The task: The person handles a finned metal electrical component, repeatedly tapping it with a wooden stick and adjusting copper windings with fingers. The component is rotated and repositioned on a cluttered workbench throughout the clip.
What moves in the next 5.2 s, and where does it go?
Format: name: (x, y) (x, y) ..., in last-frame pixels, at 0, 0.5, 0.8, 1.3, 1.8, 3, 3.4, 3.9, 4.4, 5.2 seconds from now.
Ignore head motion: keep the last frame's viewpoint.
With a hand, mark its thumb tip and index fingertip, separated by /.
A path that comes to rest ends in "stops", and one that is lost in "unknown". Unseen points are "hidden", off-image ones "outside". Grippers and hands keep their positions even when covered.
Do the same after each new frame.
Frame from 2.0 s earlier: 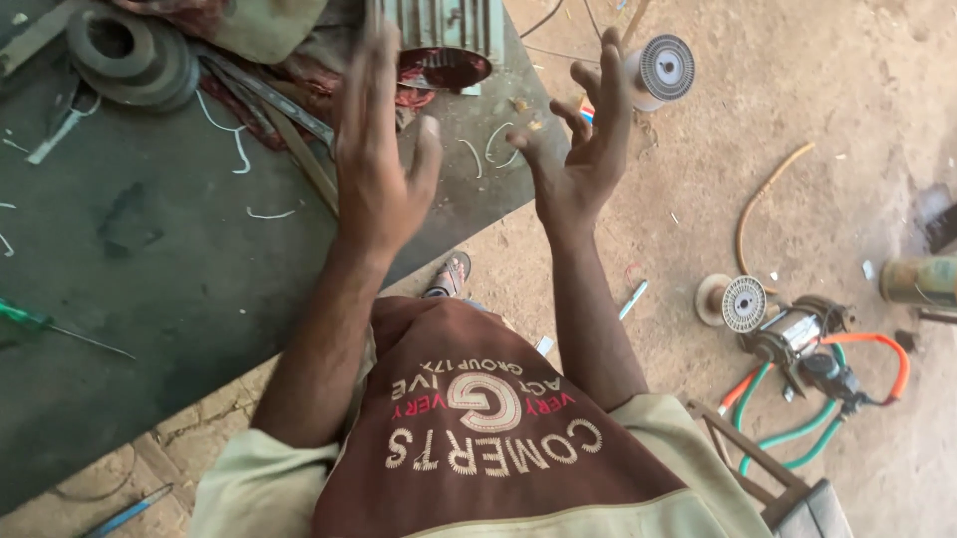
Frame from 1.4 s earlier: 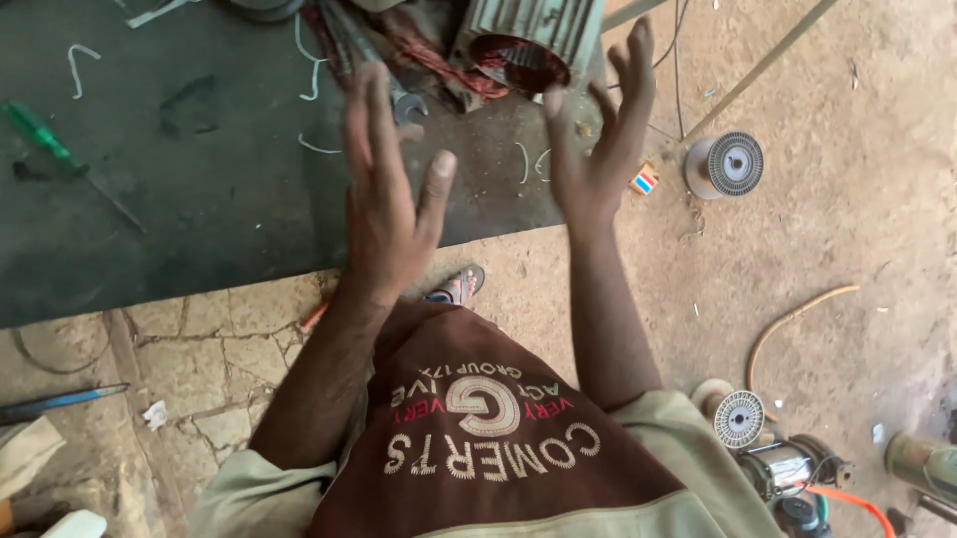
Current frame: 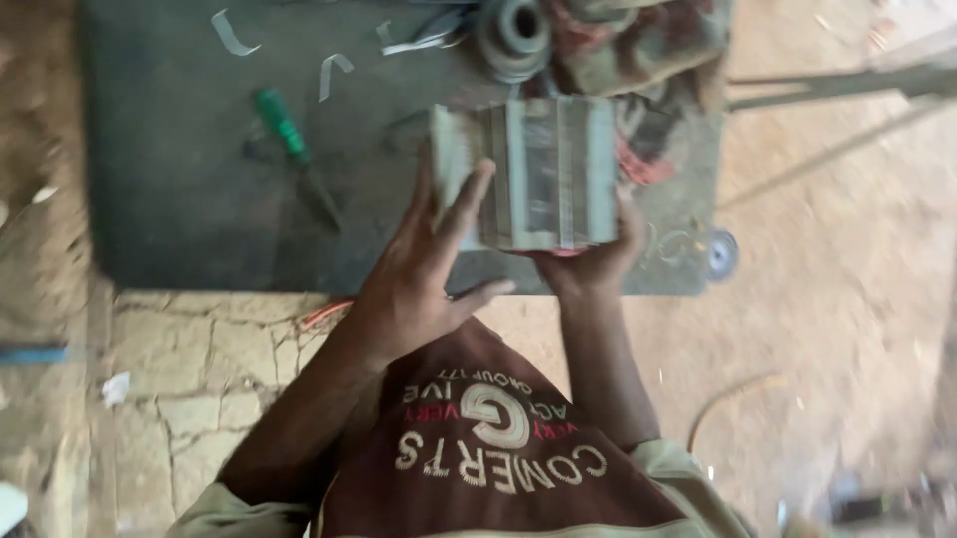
finned metal motor stator with copper windings: (526, 175) (412, 165) (441, 163) (400, 167) (396, 175) (407, 163) (419, 167) (430, 171) (427, 176) (423, 170)
left hand: (509, 284)/(473, 159) (373, 255)/(320, 176) (368, 256)/(345, 162) (392, 249)/(307, 154) (392, 243)/(317, 162) (342, 227)/(277, 116) (354, 198)/(340, 118) (351, 177)/(354, 119) (343, 175)/(351, 123) (342, 187)/(344, 118)
right hand: (625, 186)/(579, 148) (475, 155)/(466, 180) (495, 177)/(475, 177) (419, 263)/(457, 176) (421, 232)/(461, 180) (408, 236)/(481, 174) (419, 245)/(444, 217) (384, 223)/(404, 208) (384, 214)/(402, 209) (403, 239)/(424, 209)

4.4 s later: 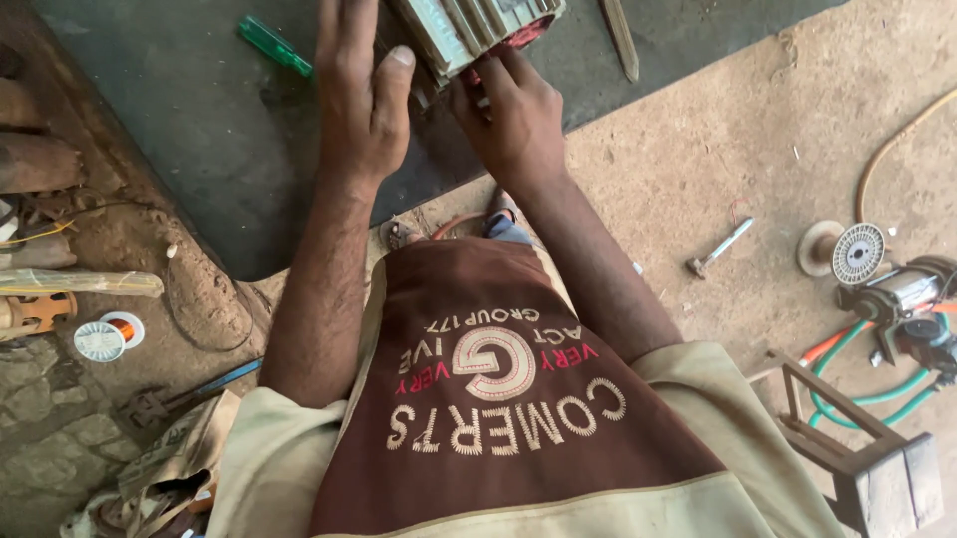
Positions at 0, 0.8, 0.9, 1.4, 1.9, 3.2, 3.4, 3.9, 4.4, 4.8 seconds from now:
finned metal motor stator with copper windings: (476, 22) (477, 19) (476, 20) (468, 13) outside outside outside (439, 14) (442, 10) outside
left hand: (398, 50)/outside (403, 66)/outside (414, 80)/outside (473, 86)/(369, 7) (480, 78)/(376, 0) (480, 76)/(395, 5) (480, 72)/(381, 3) (467, 104)/(403, 49) (455, 99)/(404, 56) (474, 96)/(372, 17)
right hand: (458, 83)/(476, 67) (488, 106)/(501, 55) (496, 102)/(507, 59) (513, 81)/outside (505, 83)/(560, 24) (506, 88)/(541, 47) (477, 96)/outside (468, 63)/outside (470, 59)/outside (488, 107)/outside

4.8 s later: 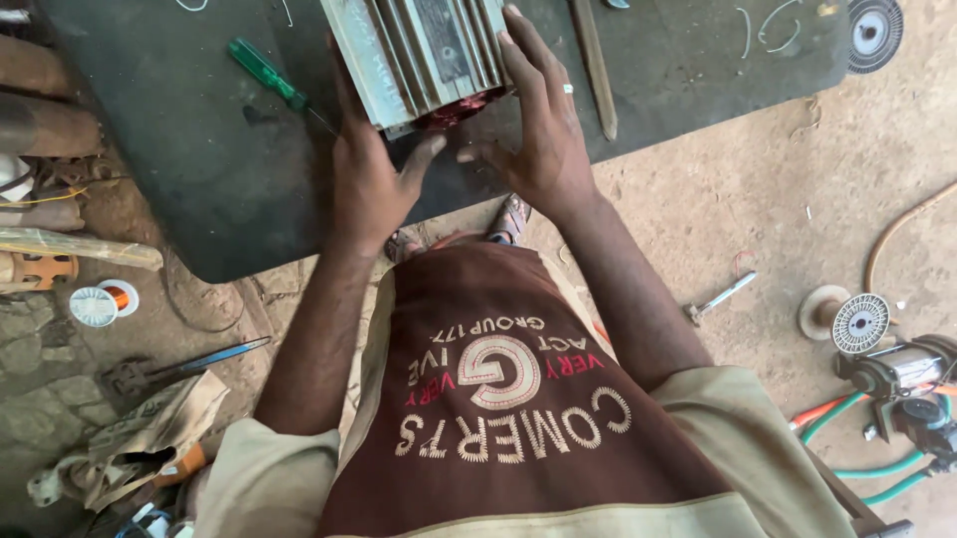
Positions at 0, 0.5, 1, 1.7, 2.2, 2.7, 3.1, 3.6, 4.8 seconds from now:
finned metal motor stator with copper windings: (420, 51) (418, 33) (407, 18) (407, 28) (403, 26) (411, 25) (420, 32) (449, 45) (436, 32)
flat wooden stick: (591, 52) (591, 52) (591, 52) (591, 52) (591, 52) (591, 52) (591, 52) (591, 52) (631, 124)
left hand: (446, 142)/(348, 64) (433, 112)/(418, 42) (441, 94)/(424, 49) (418, 98)/(420, 40) (412, 87)/(417, 38) (424, 95)/(431, 48) (434, 85)/(431, 33) (452, 94)/(444, 24) (430, 73)/(439, 11)
right hand: (460, 154)/(511, 40) (464, 114)/(496, 21) (462, 94)/(448, 18) (464, 96)/(442, 32) (510, 66)/(443, 21) (481, 69)/(441, 19) (488, 105)/(515, 10) (514, 113)/(546, 61) (619, 179)/(620, 152)

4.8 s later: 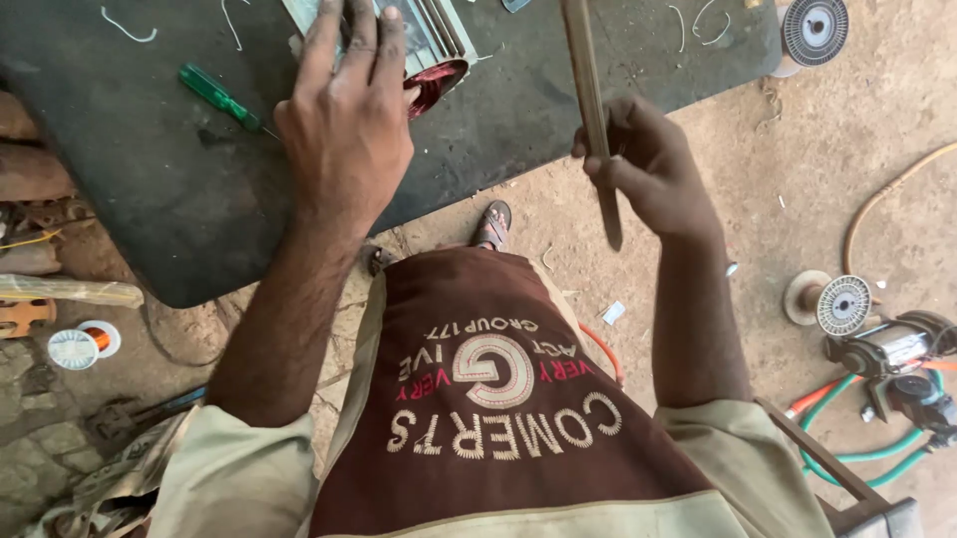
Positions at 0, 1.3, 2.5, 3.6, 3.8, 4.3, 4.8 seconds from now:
flat wooden stick: (591, 108) (533, 141) (544, 127) (574, 151) (576, 144) (552, 145) (541, 152)
left hand: (391, 75)/(392, 11) (440, 84)/(430, 15) (439, 77)/(428, 10) (427, 79)/(427, 23) (439, 83)/(429, 30) (453, 88)/(434, 30) (453, 90)/(433, 30)
right hand: (590, 167)/(589, 139) (576, 197)/(552, 145) (584, 168)/(548, 117) (616, 165)/(552, 134) (612, 153)/(556, 128) (607, 190)/(565, 136) (587, 177)/(540, 129)

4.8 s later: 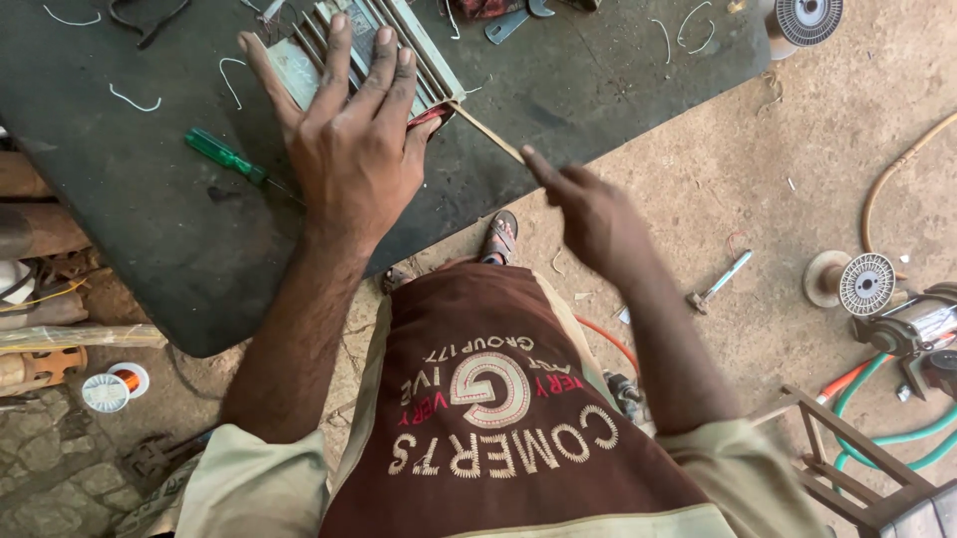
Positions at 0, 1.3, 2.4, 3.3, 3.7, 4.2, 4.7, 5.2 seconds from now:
finned metal motor stator with copper windings: (363, 63) (404, 87) (392, 92) (406, 72) (412, 75) (401, 78) (386, 78) (411, 68)
flat wooden stick: (531, 164) (619, 33) stops
left hand: (432, 117)/(405, 64) (416, 146)/(331, 81) (411, 138)/(351, 68) (476, 120)/(454, 39) (461, 120)/(437, 38) (439, 127)/(414, 41) (439, 134)/(413, 36) (478, 142)/(434, 25)
right hand: (575, 187)/(522, 145) (467, 131)/(463, 34) (466, 128)/(448, 15) (465, 120)/(459, 53) (469, 123)/(466, 33) (466, 91)/(450, 28) (483, 120)/(452, 50) (471, 122)/(448, 29)

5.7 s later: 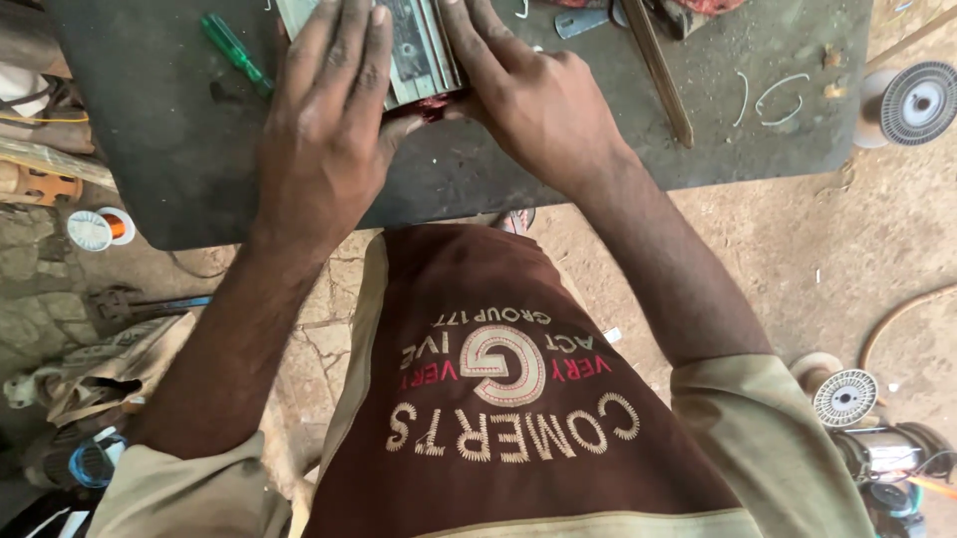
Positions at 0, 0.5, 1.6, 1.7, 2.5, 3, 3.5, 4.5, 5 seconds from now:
finned metal motor stator with copper windings: (396, 45) (389, 8) (357, 75) (359, 82) (367, 78) (378, 52) (431, 91) (422, 146) (405, 153)
left hand: (424, 128)/(377, 18) (402, 79)/(401, 15) (401, 164)/(304, 110) (403, 167)/(329, 120) (374, 252)/(274, 211) (327, 45)/(273, 18) (381, 50)/(399, 6) (474, 238)/(310, 181) (452, 219)/(303, 205)
right hand: (448, 115)/outside (458, 94)/outside (446, 138)/(462, 60) (446, 135)/(462, 64) (594, 282)/(696, 190) (673, 369)/(774, 310) (649, 386)/(734, 342) (512, 186)/(529, 87) (497, 160)/(493, 96)

